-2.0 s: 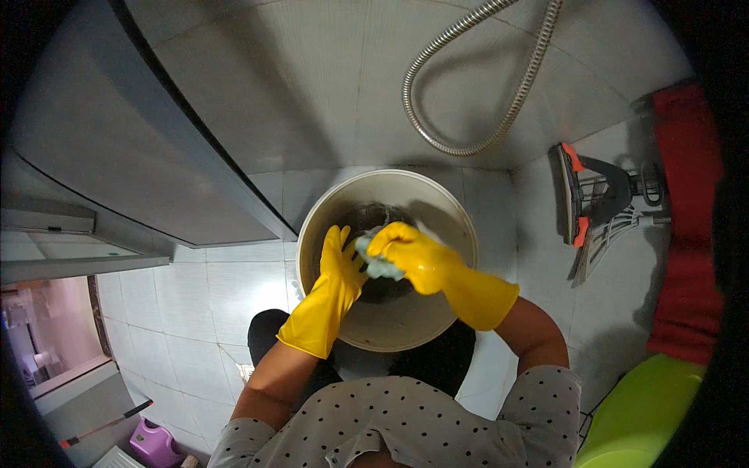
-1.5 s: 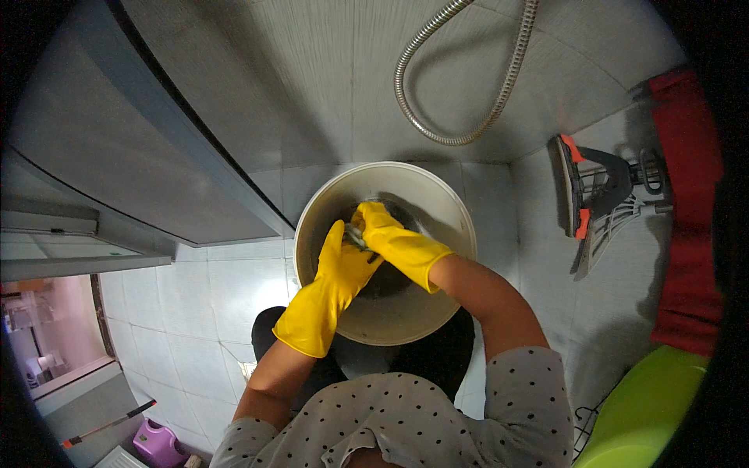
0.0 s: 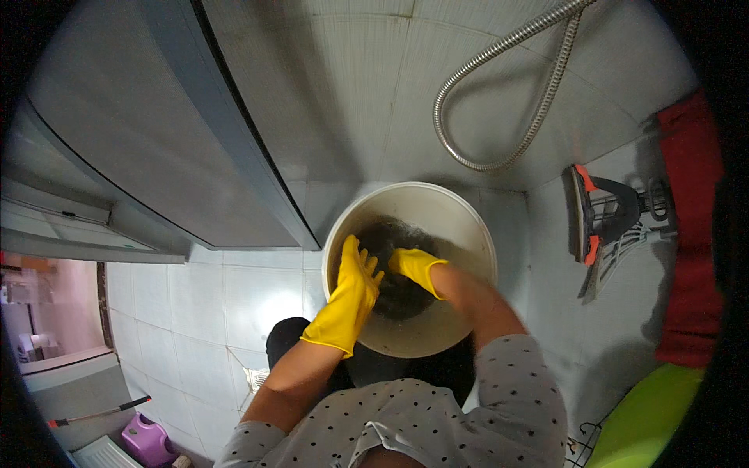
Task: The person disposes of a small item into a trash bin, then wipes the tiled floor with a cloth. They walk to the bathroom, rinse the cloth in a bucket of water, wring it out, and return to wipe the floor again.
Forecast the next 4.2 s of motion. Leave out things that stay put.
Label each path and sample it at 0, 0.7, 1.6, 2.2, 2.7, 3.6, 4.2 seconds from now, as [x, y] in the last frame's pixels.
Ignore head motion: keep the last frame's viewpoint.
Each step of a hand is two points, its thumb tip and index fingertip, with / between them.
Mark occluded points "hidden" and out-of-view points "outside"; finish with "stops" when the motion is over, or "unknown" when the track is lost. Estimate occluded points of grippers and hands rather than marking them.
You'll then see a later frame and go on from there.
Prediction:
light green cloth: [391, 263] [381, 259] [409, 255] [416, 261] [414, 246] [416, 257] [398, 235]
left hand: [347, 237]/[355, 241] [360, 237]/[379, 238] [363, 234]/[363, 220] [402, 249]/[399, 238] [397, 226]/[409, 212] [423, 246]/[432, 214] [380, 228]/[372, 223]
right hand: [393, 266]/[392, 265] [374, 244]/[370, 249] [405, 256]/[405, 247] [438, 256]/[447, 245] [447, 260]/[450, 235] [431, 236]/[430, 229] [416, 239]/[417, 231]

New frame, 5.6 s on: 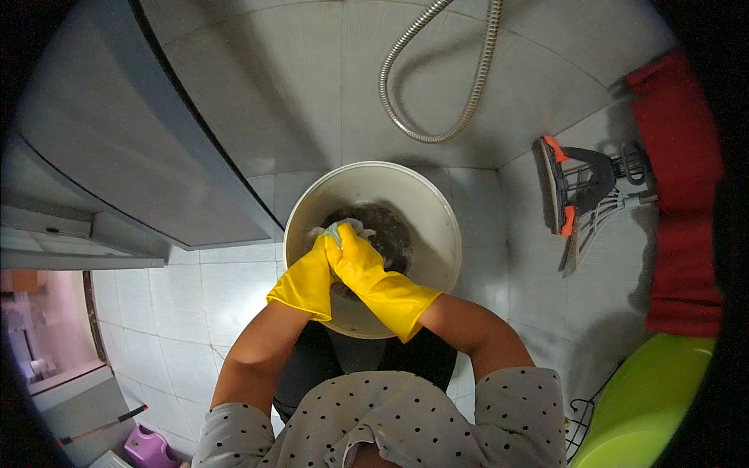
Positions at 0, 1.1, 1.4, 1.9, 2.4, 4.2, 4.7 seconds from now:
light green cloth: [343, 230] [359, 226] [354, 235] [343, 254] [346, 248] [368, 222] [378, 226]
left hand: [346, 229]/[356, 228] [323, 214]/[332, 222] [321, 218]/[327, 227] [353, 212]/[372, 217] [342, 221]/[346, 223] [350, 211]/[332, 203] [376, 244]/[372, 197]
right hand: [326, 238]/[334, 231] [370, 227]/[375, 226] [353, 238]/[356, 233] [334, 259]/[341, 245] [345, 223]/[347, 218] [369, 243]/[370, 239] [376, 230]/[377, 221]

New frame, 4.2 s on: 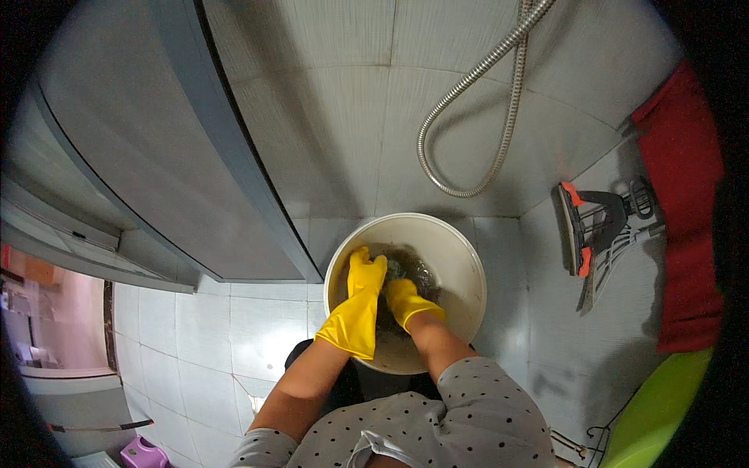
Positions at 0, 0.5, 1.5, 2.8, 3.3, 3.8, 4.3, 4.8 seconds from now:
light green cloth: [392, 270] [403, 273] [403, 271] [404, 280] [393, 272] [385, 265] [365, 267] [460, 317]
left hand: [376, 259]/[359, 251] [401, 289]/[399, 246] [385, 242]/[394, 242] [395, 229]/[443, 228] [401, 250]/[416, 254] [397, 260]/[393, 252] [374, 267]/[372, 255] [466, 307]/[454, 283]
right hand: [392, 290]/[393, 286] [403, 275]/[403, 268] [407, 283]/[389, 278] [407, 290]/[409, 310] [371, 307]/[378, 314] [381, 278]/[386, 260] [424, 308]/[421, 285] [462, 310]/[450, 295]

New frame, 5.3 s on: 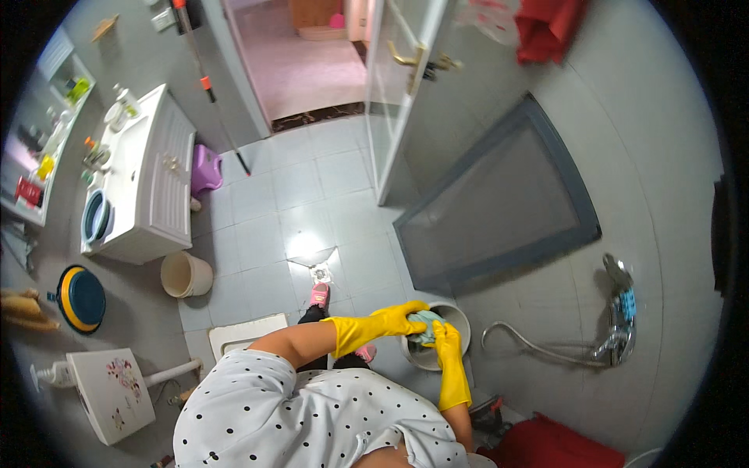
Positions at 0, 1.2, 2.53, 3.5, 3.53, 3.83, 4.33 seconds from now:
light green cloth: [425, 326] [278, 85] [259, 14] [240, 18] [239, 19] [238, 22] [231, 6]
left hand: [424, 327]/[423, 304] [265, 95]/[266, 103] [269, 10]/[272, 7] [247, 14]/[245, 13] [246, 15]/[245, 14] [243, 17]/[242, 17] outside
right hand: [434, 323]/[433, 323] [276, 53]/[285, 63] [289, 5]/[293, 10] [175, 4]/[177, 9] [173, 5]/[175, 10] [184, 5]/[186, 8] [240, 5]/[238, 10]

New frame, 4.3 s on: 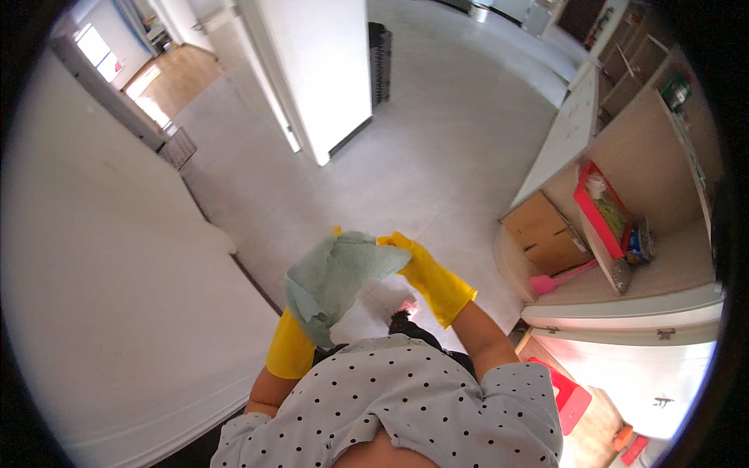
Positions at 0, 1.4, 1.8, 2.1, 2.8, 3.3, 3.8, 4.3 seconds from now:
light green cloth: [334, 277] [518, 53] [498, 38] [504, 21] [506, 22] [517, 15] [537, 19] [543, 17]
left hand: [338, 266]/[345, 245] [474, 57]/[478, 65] [485, 44]/[485, 49] [482, 18]/[484, 22] [490, 10]/[486, 10] [504, 10]/[506, 10] [529, 13]/[530, 14] [537, 13]/[536, 15]
right hand: [395, 236]/[382, 242] [522, 49]/[518, 49] [509, 26]/[507, 28] [521, 18]/[520, 21] [524, 30]/[527, 33] [526, 19]/[527, 18] [546, 26]/[547, 27] [552, 18]/[551, 21]

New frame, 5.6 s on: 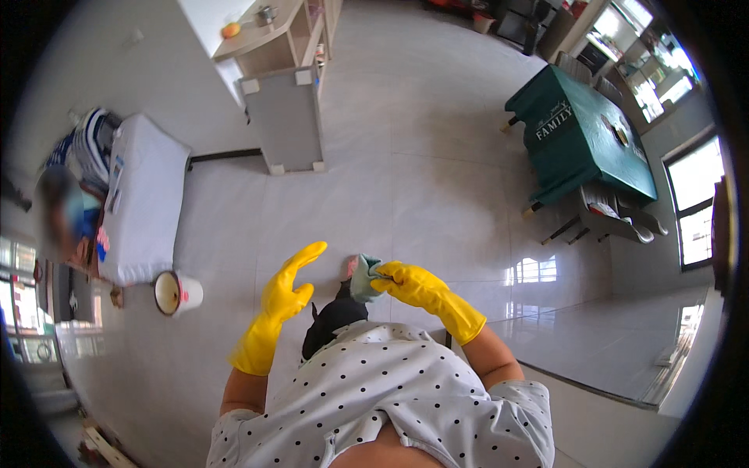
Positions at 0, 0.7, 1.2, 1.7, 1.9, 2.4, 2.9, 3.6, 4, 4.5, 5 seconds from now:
light green cloth: [366, 280] [441, 90] [451, 37] [494, 20] [506, 23] [517, 9] [556, 24] [568, 31] [577, 36] [574, 39] [552, 50]
left hand: [310, 290]/[323, 256] [430, 85]/[439, 67] [449, 27]/[462, 20] outside outside outside [508, 3]/[512, 5] [494, 23]/[493, 29] [534, 20]/[534, 23] [540, 39]/[541, 41] [534, 50]/[534, 50]
right hand: [375, 288]/[374, 278] [462, 91]/[462, 97] [444, 43]/[434, 46] [483, 16]/[486, 13] [499, 18]/[502, 17] [512, 6]/[513, 5] [554, 23]/[554, 22] [566, 29]/[566, 29] [574, 34]/[575, 34] [570, 38]/[569, 36] [550, 49]/[548, 47]

